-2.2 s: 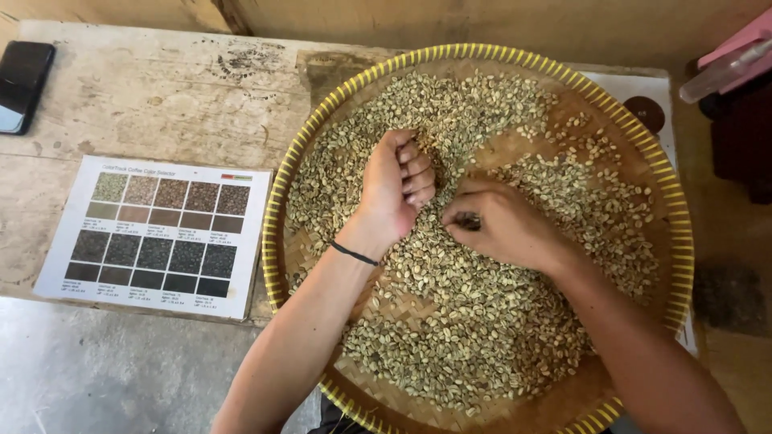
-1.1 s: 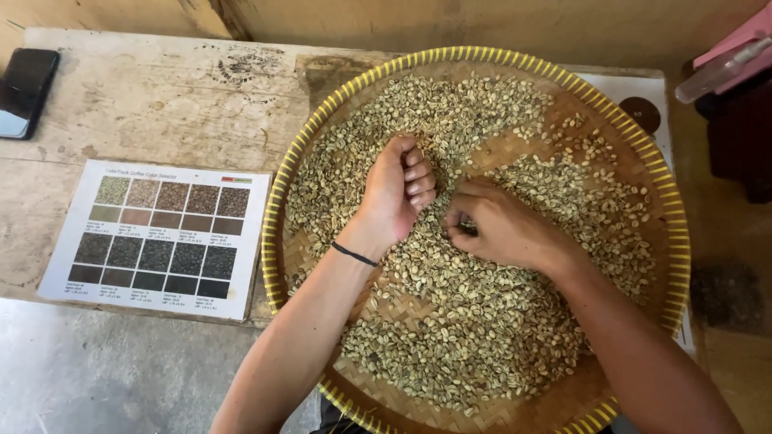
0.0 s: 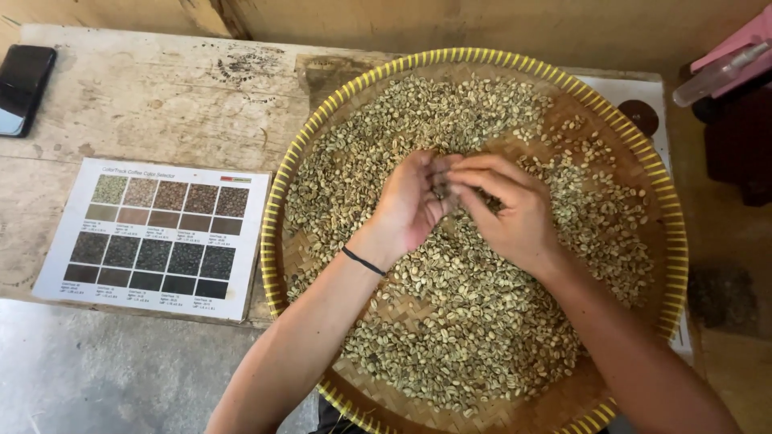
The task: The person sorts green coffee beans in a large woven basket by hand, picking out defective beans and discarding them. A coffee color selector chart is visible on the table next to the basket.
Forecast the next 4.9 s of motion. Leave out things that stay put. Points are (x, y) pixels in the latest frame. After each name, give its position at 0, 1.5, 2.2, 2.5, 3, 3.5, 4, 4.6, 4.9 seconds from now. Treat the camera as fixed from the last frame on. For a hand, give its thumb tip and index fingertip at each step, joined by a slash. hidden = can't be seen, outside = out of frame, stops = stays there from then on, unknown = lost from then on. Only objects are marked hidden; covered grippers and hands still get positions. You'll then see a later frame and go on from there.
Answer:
left hand: (428, 155)/(459, 163) (407, 141)/(405, 162) (408, 142)/(407, 161) (412, 144)/(413, 162) (421, 149)/(424, 166) (435, 160)/(468, 170) (429, 163)/(462, 168) (378, 121)/(386, 141) (377, 153)/(372, 151)
right hand: (455, 186)/(448, 180) (464, 217)/(463, 212) (455, 225)/(461, 219) (458, 224)/(461, 221) (462, 198)/(465, 197) (450, 187)/(452, 179) (434, 192)/(427, 184) (449, 159)/(440, 149) (410, 163)/(411, 121)

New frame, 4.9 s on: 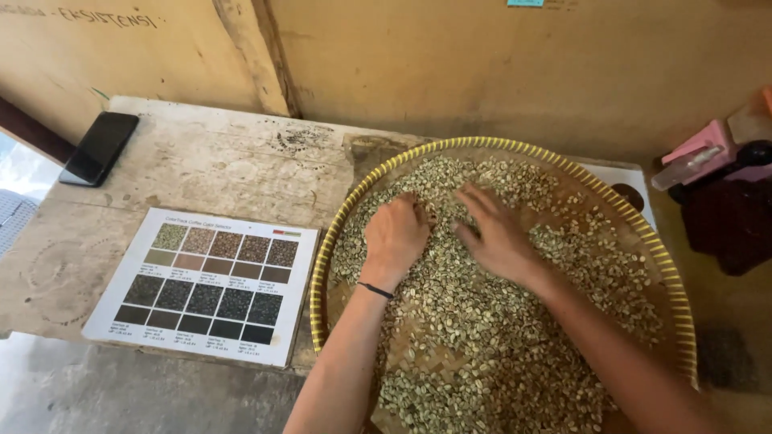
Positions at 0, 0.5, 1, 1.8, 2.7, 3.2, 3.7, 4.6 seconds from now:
left hand: (420, 214)/(412, 213) (423, 225)/(412, 225) (424, 228)/(412, 231) (436, 234)/(436, 227) (449, 221)/(445, 217) (459, 207)/(472, 219) (441, 195)/(434, 220) (450, 202)/(444, 224)
right hand: (455, 223)/(454, 190) (457, 304)/(448, 300) (469, 312)/(457, 311) (516, 243)/(505, 236) (474, 236)/(472, 228) (491, 223)/(487, 225) (527, 201)/(519, 194) (513, 208)/(514, 201)

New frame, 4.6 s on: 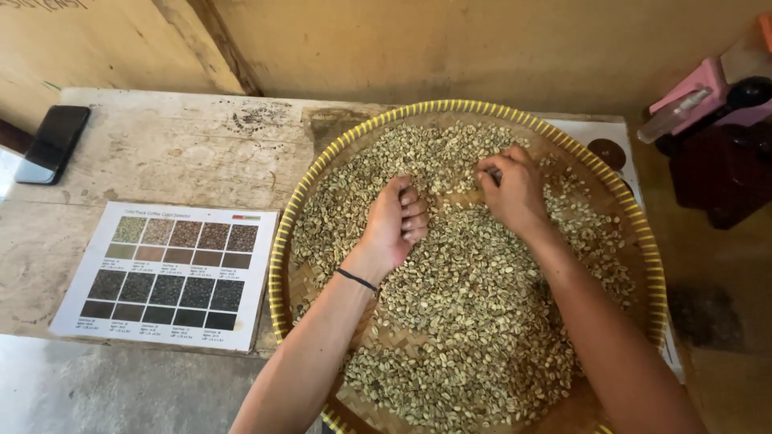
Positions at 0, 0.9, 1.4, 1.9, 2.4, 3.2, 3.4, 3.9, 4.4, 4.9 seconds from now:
left hand: (406, 176)/(399, 201) (411, 177)/(405, 201) (418, 189)/(438, 199) (397, 173)/(393, 196) (398, 172)/(401, 193) (421, 209)/(408, 209) (420, 210)/(407, 210) (391, 199)/(376, 189) (394, 205)/(382, 196) (418, 203)/(409, 199)
right hand: (481, 177)/(482, 169) (473, 173)/(473, 169) (446, 220)/(443, 221) (430, 241)/(427, 241) (424, 265)/(419, 265) (423, 174)/(418, 165) (417, 167)/(405, 151) (450, 233)/(418, 219) (446, 256)/(436, 254) (445, 172)/(439, 165)

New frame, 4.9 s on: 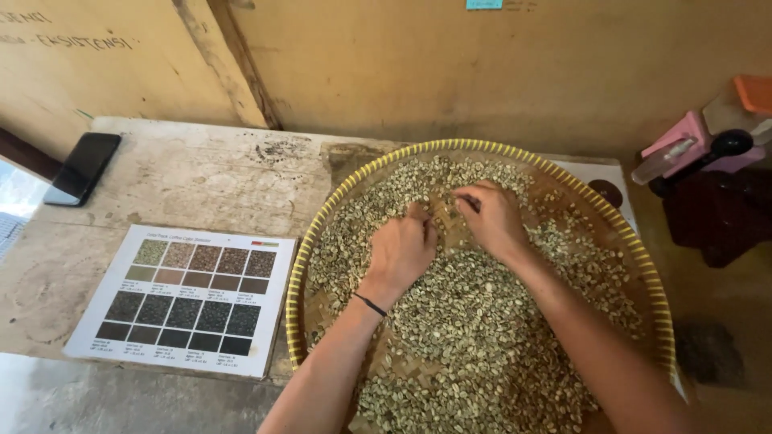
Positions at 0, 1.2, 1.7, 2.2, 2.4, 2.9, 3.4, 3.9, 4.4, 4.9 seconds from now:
handful of defective coffee beans: hidden (431, 240) (437, 249) (432, 253) (429, 251) hidden hidden hidden (438, 254) hidden
left hand: (433, 233)/(424, 229) (415, 196)/(452, 208) (423, 210)/(463, 221) (427, 217)/(462, 226) (427, 216)/(460, 223) (406, 203)/(404, 224) (405, 207)/(404, 225) (423, 215)/(426, 221) (443, 222)/(469, 235) (455, 221)/(445, 244)
right hand: (458, 205)/(452, 199) (462, 228)/(459, 226) (462, 239)/(460, 236) (453, 248)/(459, 245) (446, 252)/(448, 242) (491, 218)/(482, 212) (456, 205)/(455, 204) (458, 208)/(460, 211) (474, 260)/(469, 258) (496, 247)/(482, 248)

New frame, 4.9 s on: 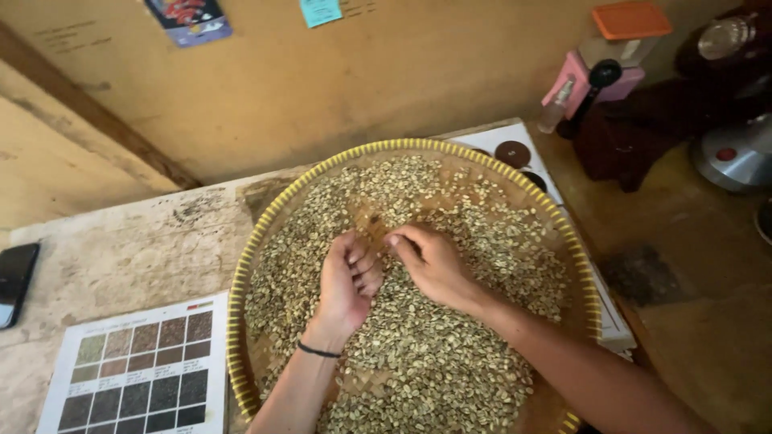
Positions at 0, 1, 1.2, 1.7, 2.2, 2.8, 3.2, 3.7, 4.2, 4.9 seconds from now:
left hand: (355, 232)/(349, 258) (605, 240)/(615, 234) (660, 265)/(675, 239) (761, 215)/outside (752, 227)/outside (551, 273)/(578, 258) (387, 376)/(376, 321) outside/(446, 381) outside/(501, 387) (452, 287)/(451, 250)
right hand: (395, 247)/(385, 251) (604, 225)/(572, 210) (640, 231)/(609, 207) outside outside (616, 249)/(596, 238) (479, 407)/(453, 405) (389, 237)/(377, 218) (464, 188)/(456, 185) (473, 181)/(468, 180)

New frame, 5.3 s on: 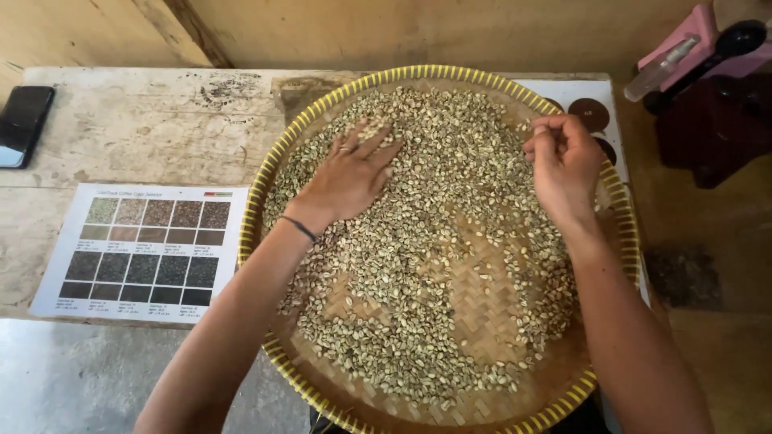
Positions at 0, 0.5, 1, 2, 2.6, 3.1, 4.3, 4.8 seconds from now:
left hand: (395, 172)/(404, 147) (358, 177)/(371, 151) (405, 191)/(424, 180) (432, 231)/(450, 203) (416, 243)/(442, 219) (462, 182)/(474, 173) (441, 186)/(446, 184) (442, 185)/(446, 182)
right hand: (543, 131)/(534, 126) (521, 156)/(510, 145) (514, 160)/(506, 148) (501, 193)/(494, 182) (489, 193)/(490, 186) (504, 180)/(498, 177) (503, 196)/(503, 193) (498, 198)/(496, 195)

